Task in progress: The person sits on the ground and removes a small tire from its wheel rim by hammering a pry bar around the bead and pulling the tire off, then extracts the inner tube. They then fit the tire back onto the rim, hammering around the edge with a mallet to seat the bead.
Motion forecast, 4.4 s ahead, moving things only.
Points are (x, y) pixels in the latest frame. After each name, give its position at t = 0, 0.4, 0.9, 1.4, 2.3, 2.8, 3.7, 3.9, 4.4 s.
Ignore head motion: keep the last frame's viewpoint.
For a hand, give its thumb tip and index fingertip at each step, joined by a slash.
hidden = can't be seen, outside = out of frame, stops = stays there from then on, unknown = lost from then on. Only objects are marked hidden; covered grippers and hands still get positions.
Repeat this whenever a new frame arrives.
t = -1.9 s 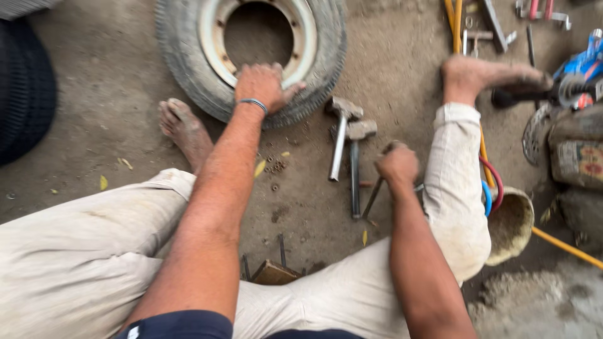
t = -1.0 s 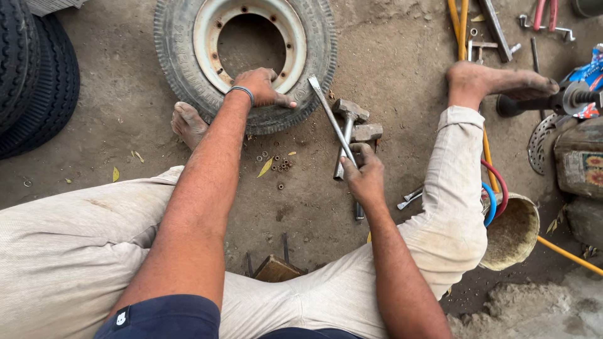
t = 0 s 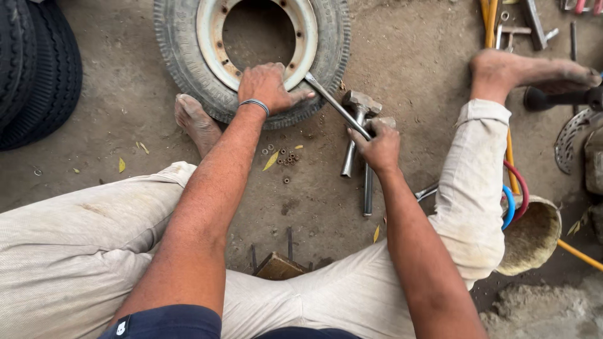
small worn tire on white rim: (253, 36) (253, 33) (251, 34) (252, 36) (244, 26) (218, 14) stops
steel pry bar: (341, 110) (348, 110) (342, 105) (323, 92) (319, 116) (345, 112) (319, 64) (327, 53) (315, 54)
hammer with shiny steel handle: (354, 132) (354, 132) (354, 132) (354, 132) (354, 132) (354, 132) (358, 132) (384, 124) (352, 129)
left hand: (313, 98)/(279, 82) (304, 95)/(273, 74) (312, 96)/(284, 76) (308, 93)/(280, 79) (268, 59)/(249, 62) (322, 89)/(342, 84) (369, 83)/(350, 91) (362, 38)/(336, 55) (353, 46)/(334, 61)
right hand: (349, 131)/(362, 130) (365, 135)/(375, 124) (366, 130)/(362, 122) (333, 102)/(326, 96) (323, 149)/(332, 131) (350, 128)/(354, 115) (350, 132)/(366, 128) (369, 125)/(377, 125) (342, 136)/(350, 134)

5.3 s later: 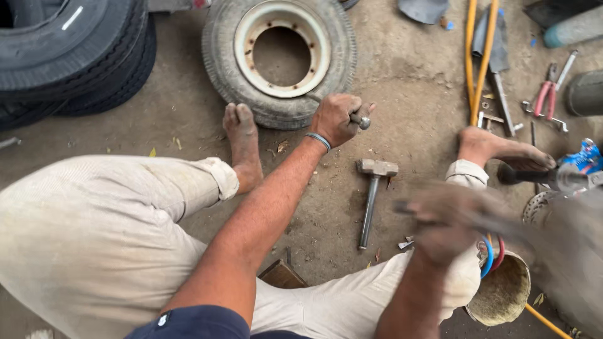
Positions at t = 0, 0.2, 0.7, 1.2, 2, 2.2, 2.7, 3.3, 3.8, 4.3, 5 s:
steel pry bar: (339, 111) (338, 109) (332, 109) (321, 106) (316, 109) (322, 117) (309, 120) (300, 115) (298, 110) (343, 131) (336, 114)
hammer with shiny steel handle: (490, 226) (448, 231) (536, 270) (526, 248) (449, 247) (374, 172) (344, 170) (333, 172) (326, 168) (406, 172) (427, 181)
left hand: (372, 106)/(349, 117) (368, 105)/(352, 115) (360, 105)/(343, 113) (358, 98)/(337, 110) (354, 104)/(334, 112) (356, 113)/(334, 121) (341, 110)/(321, 118) (321, 100)/(307, 107) (314, 94)/(302, 101) (361, 130)/(345, 136) (363, 107)/(342, 119)
right hand: (467, 209)/(444, 214) (398, 177)/(397, 181) (535, 247)/(496, 234) (498, 221)/(482, 216) (395, 185)/(391, 192) (348, 171)/(351, 178) (328, 170)/(331, 178) (315, 172)/(319, 174) (314, 174)/(318, 178) (376, 171)/(376, 179) (396, 178)/(394, 187)

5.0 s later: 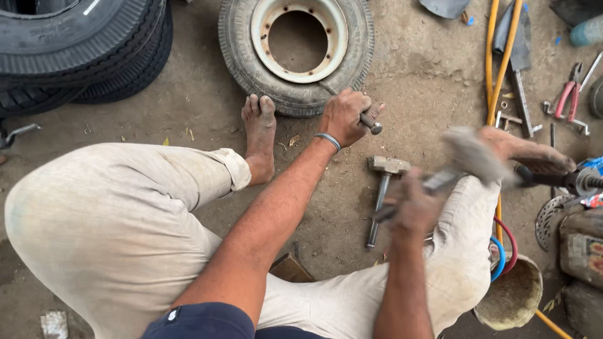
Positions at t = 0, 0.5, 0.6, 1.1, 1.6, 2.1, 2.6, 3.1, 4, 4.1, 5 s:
small worn tire on white rim: (296, 40) (296, 40) (296, 40) (296, 40) (296, 40) (296, 40) (296, 40) (305, 32) (329, 70) stops
steel pry bar: (351, 109) (338, 99) (338, 100) (330, 102) (326, 108) (327, 105) (338, 111) (373, 132) (386, 138) (382, 138) (386, 129)
hammer with shiny steel handle: (443, 179) (363, 169) (391, 168) (380, 160) (356, 162) (392, 174) (387, 154) (424, 169) (434, 177) (428, 173) (512, 292)
left hand: (379, 102)/(356, 114) (369, 91)/(349, 106) (369, 93)/(348, 106) (360, 89)/(343, 103) (353, 104)/(335, 114) (347, 108)/(340, 109) (359, 150)/(364, 141) (345, 68)/(316, 62) (397, 163)/(398, 153) (395, 159)/(394, 154) (414, 136)/(396, 137)
right hand: (410, 176)/(407, 185) (346, 170)/(352, 181) (369, 176)/(373, 185) (357, 160)/(363, 173) (349, 168)/(359, 170) (361, 159)/(365, 169) (381, 143)/(370, 147) (402, 164)/(398, 162) (413, 166)/(412, 168) (409, 166)/(408, 167) (462, 248)/(463, 241)

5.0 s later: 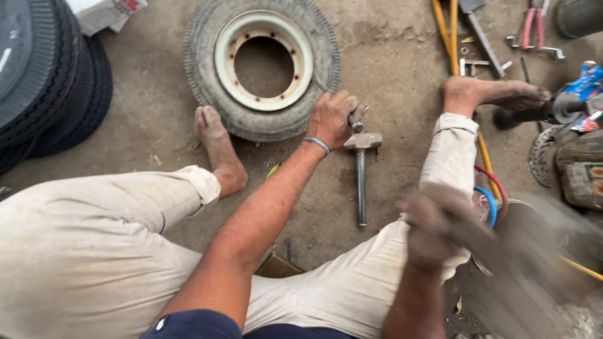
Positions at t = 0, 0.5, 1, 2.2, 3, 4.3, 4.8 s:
steel pry bar: (337, 105) (330, 103) (321, 105) (317, 115) (305, 108) (300, 111) (320, 103)
hammer with shiny steel handle: (481, 240) (396, 182) (349, 164) (460, 266) (340, 164) (366, 165) (391, 197)
left hand: (366, 106)/(349, 112) (356, 120)/(346, 120) (332, 134)/(338, 127) (341, 111)/(327, 120) (327, 107)/(317, 114) (322, 110)/(317, 114) (338, 102)/(326, 109)
right hand: (425, 207)/(427, 200) (368, 177)/(371, 189) (330, 167)/(337, 177) (429, 210)/(412, 213) (330, 171)/(335, 172) (341, 167)/(347, 174) (366, 168)/(370, 172)

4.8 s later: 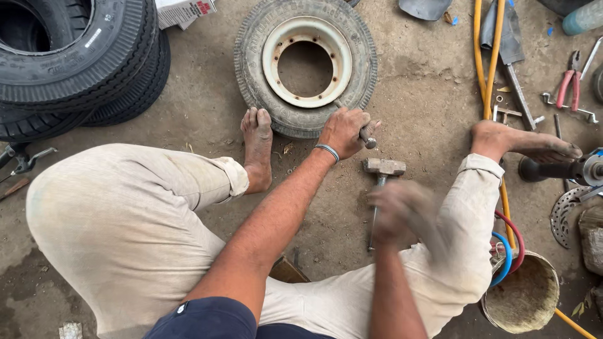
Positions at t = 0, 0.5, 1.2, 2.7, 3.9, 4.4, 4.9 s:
small worn tire on white rim: (305, 66) (305, 66) (305, 66) (304, 62) (313, 88) (316, 90) (322, 93)
steel pry bar: (355, 124) (345, 122) (341, 116) (340, 148) (363, 155) (386, 143) (372, 146)
hammer with shiny steel handle: (419, 221) (469, 278) (366, 181) (319, 197) stops
left hand: (373, 126)/(360, 131) (368, 117)/(351, 131) (353, 118)/(348, 121) (319, 115)/(297, 99) (335, 148)/(316, 124) (338, 147)/(315, 123) (339, 142)/(316, 124)
right hand: (394, 191)/(398, 196) (441, 221)/(431, 222) (352, 183)/(355, 188) (347, 172)/(354, 168) (370, 177)/(370, 165) (387, 153)/(385, 143) (373, 158)/(380, 153)

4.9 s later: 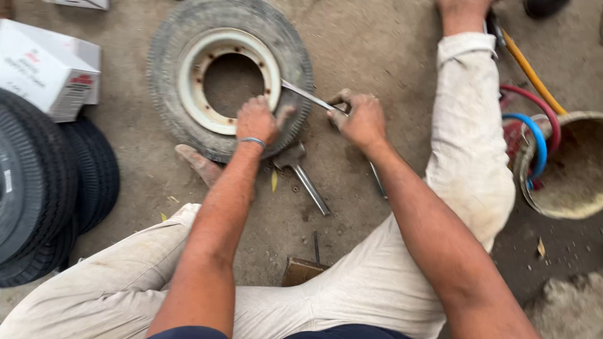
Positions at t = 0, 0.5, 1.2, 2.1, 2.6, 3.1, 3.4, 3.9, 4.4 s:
small worn tire on white rim: (230, 81) (189, 71) (180, 74) stops
steel pry bar: (316, 100) (273, 104) (295, 67) (282, 53) (258, 44) (260, 42) (258, 65) (257, 69) (245, 73)
hammer with shiny steel handle: (303, 177) (303, 177) (303, 177) (327, 144) (289, 89) (328, 107) (349, 117) (381, 128) (390, 141)
left hand: (292, 110)/(262, 106) (234, 108)/(213, 104) (331, 73)/(313, 79) (314, 50)/(302, 61) (287, 11)/(273, 41) (287, 18)/(272, 43) (293, 66)/(287, 71) (283, 49)/(270, 70) (270, 49)/(255, 74)
right hand: (324, 111)/(328, 101) (288, 121)/(289, 110) (328, 130)/(336, 125) (324, 140)/(332, 135) (302, 88)/(317, 94) outside (341, 99)/(348, 116) (393, 99)/(399, 110) (441, 97)/(421, 112)

